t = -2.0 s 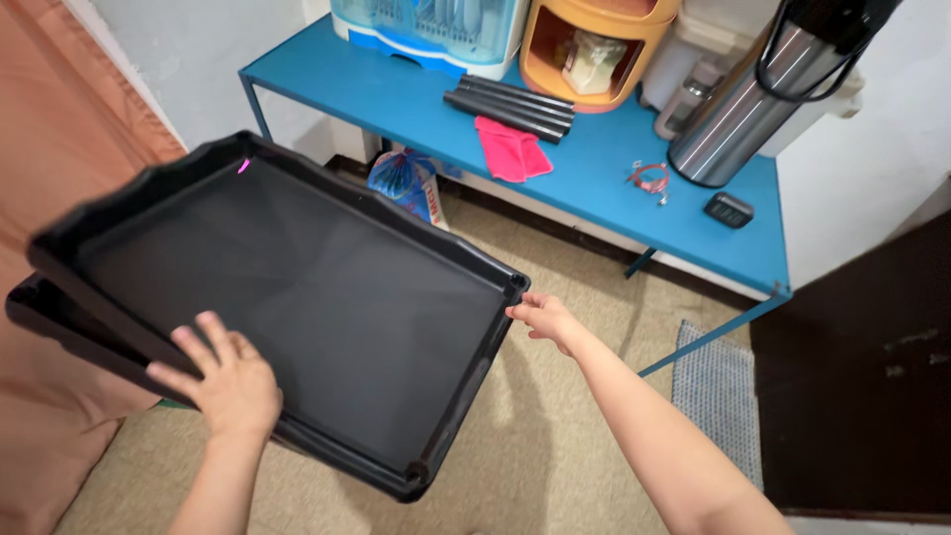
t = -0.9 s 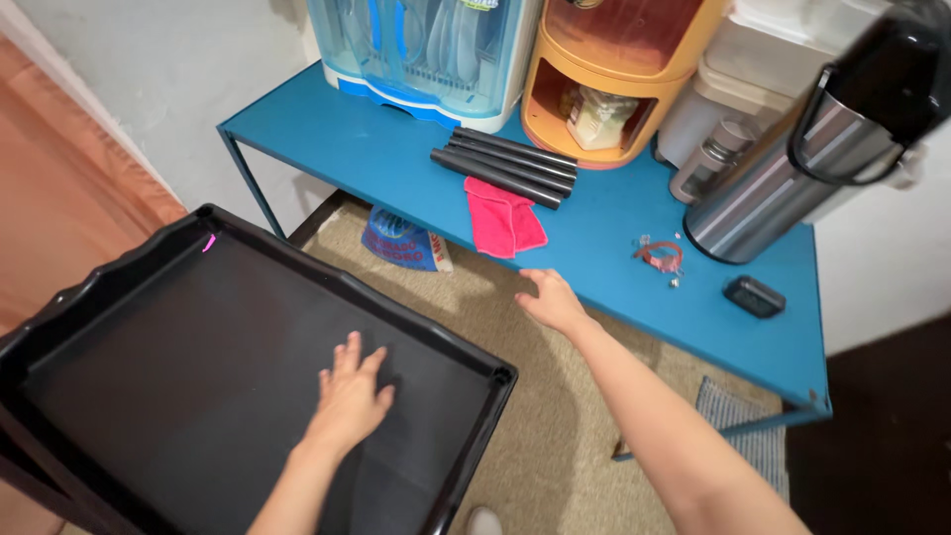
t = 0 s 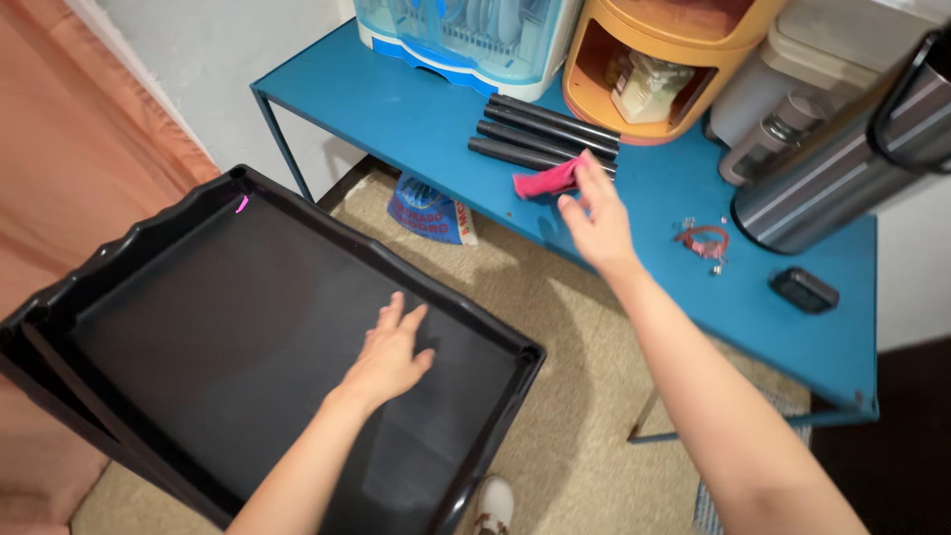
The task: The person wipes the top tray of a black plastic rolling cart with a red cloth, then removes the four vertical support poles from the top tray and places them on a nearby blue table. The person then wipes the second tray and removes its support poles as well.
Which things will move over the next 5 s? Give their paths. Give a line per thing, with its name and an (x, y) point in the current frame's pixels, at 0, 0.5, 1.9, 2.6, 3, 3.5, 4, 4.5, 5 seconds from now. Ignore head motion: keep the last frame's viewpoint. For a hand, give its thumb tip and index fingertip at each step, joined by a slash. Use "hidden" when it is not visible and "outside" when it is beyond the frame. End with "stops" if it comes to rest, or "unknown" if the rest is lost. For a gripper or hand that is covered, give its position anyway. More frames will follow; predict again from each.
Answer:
black plastic tray: (275, 357) (297, 359) (280, 342) (316, 356) (332, 359) (364, 367) (376, 345) stops
red cloth: (547, 180) (577, 223) (591, 168) (434, 363) (457, 354) (291, 330) (343, 346) stops
black support pole: (523, 158) (523, 158) (523, 158) (523, 158) (523, 158) (523, 158) (523, 158) (534, 163) (536, 136)
black support pole: (535, 143) (535, 143) (535, 143) (535, 143) (535, 143) (535, 143) (535, 143) (535, 143) (552, 125)
left hand: (430, 358)/(419, 305) (388, 397)/(390, 336) (451, 323)/(436, 282) (278, 327)/(283, 287) (140, 321)/(129, 273) (142, 334)/(131, 283) (279, 287)/(275, 235) (393, 232)/(397, 189) (453, 192)/(455, 162)
right hand: (564, 206)/(578, 172) (581, 265)/(591, 252) (615, 151)/(602, 146) (410, 388)/(456, 353) (400, 389)/(438, 364) (295, 377)/(302, 360) (525, 253)/(532, 229) (553, 187)/(551, 164) (546, 163)/(549, 135)

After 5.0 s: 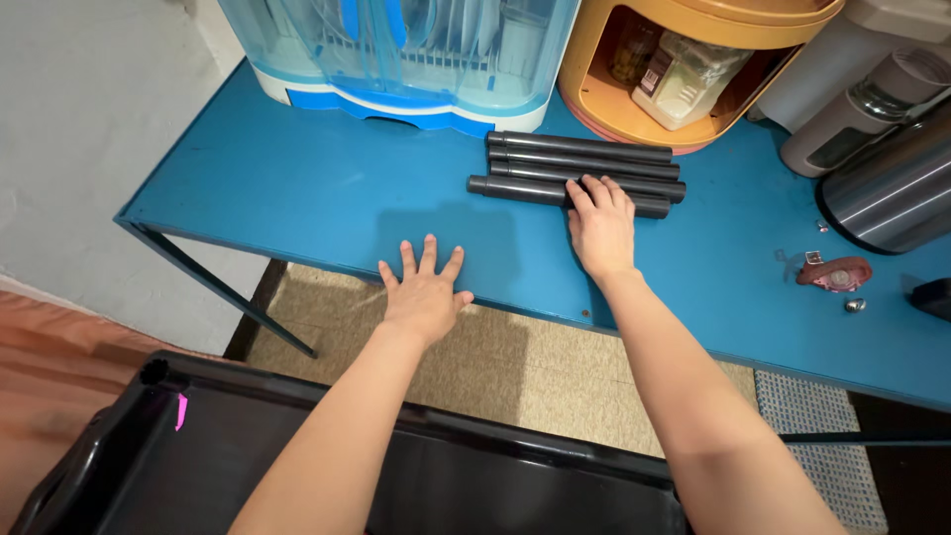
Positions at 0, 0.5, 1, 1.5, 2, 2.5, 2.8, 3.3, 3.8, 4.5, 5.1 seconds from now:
black support pole: (566, 195) (561, 196) (557, 200) (564, 217) (569, 253) (569, 253) (569, 253) (569, 253) (569, 253) (592, 298) (577, 305)
black support pole: (587, 177) (581, 178) (590, 212) stops
left hand: (469, 293)/(457, 247) (471, 305)/(451, 251) (470, 329)/(446, 271) (434, 359)/(404, 299) unknown
right hand: (572, 214)/(571, 180) (570, 226)/(572, 185) (568, 234)/(573, 189) (578, 257)/(580, 221) (580, 281)/(586, 242) (584, 298)/(590, 267) (583, 304)/(595, 261) (530, 349)/(538, 305) outside/(388, 528) (572, 311)/(572, 263) (544, 313)/(544, 276)

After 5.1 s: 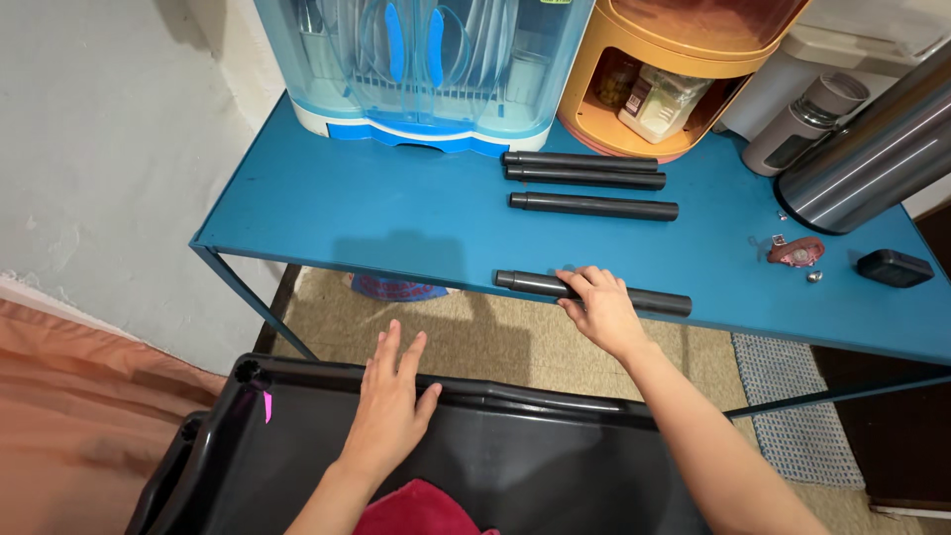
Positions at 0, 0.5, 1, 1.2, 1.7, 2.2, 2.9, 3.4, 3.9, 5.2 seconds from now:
black plastic tray: (483, 483) (483, 483) outside outside outside outside outside outside outside outside
red cloth: (423, 513) (423, 513) outside outside outside (507, 445) (278, 465) (302, 475) outside outside
left hand: (435, 388)/(418, 335) (352, 435)/(334, 378) outside/(237, 487) outside/(252, 499) outside/(249, 500) outside/(233, 502) (232, 534)/(237, 502) outside outside outside
right hand: (561, 305)/(559, 272) (495, 443)/(489, 398) (512, 534)/(502, 510) (577, 527)/(601, 498) outside/(334, 512) (485, 429)/(494, 414) (311, 442)/(300, 432) (334, 455)/(322, 426) outside/(326, 530) outside

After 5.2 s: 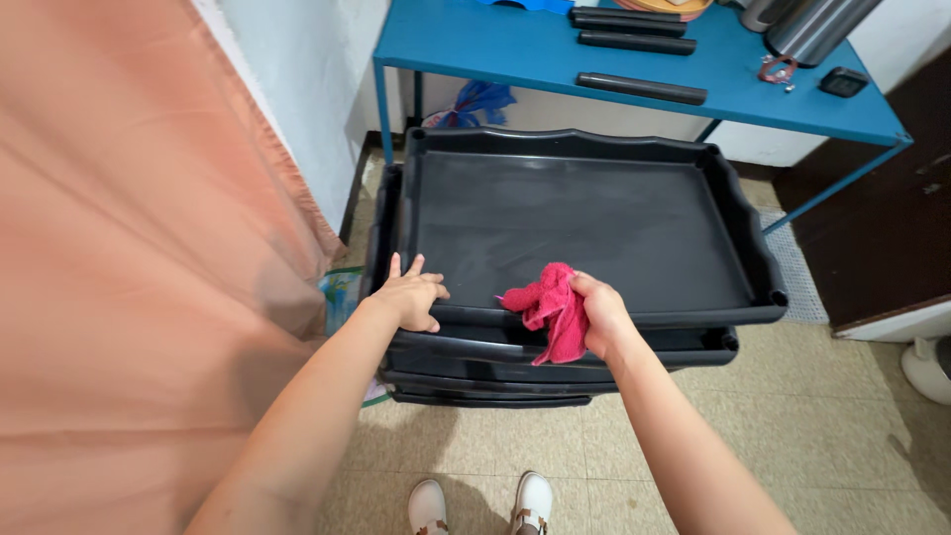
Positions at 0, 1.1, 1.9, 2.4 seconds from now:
red cloth: (550, 309) (603, 315) (604, 322) (542, 320)
small pink scrap: hidden (476, 299) (485, 302) (406, 455)
left hand: (430, 333)/(445, 295) (480, 325)/(483, 278) (482, 310)/(487, 296) (380, 400)/(373, 395)
right hand: (572, 275)/(555, 269) (622, 282)/(603, 281) (621, 287)/(602, 287) (558, 283)/(543, 283)

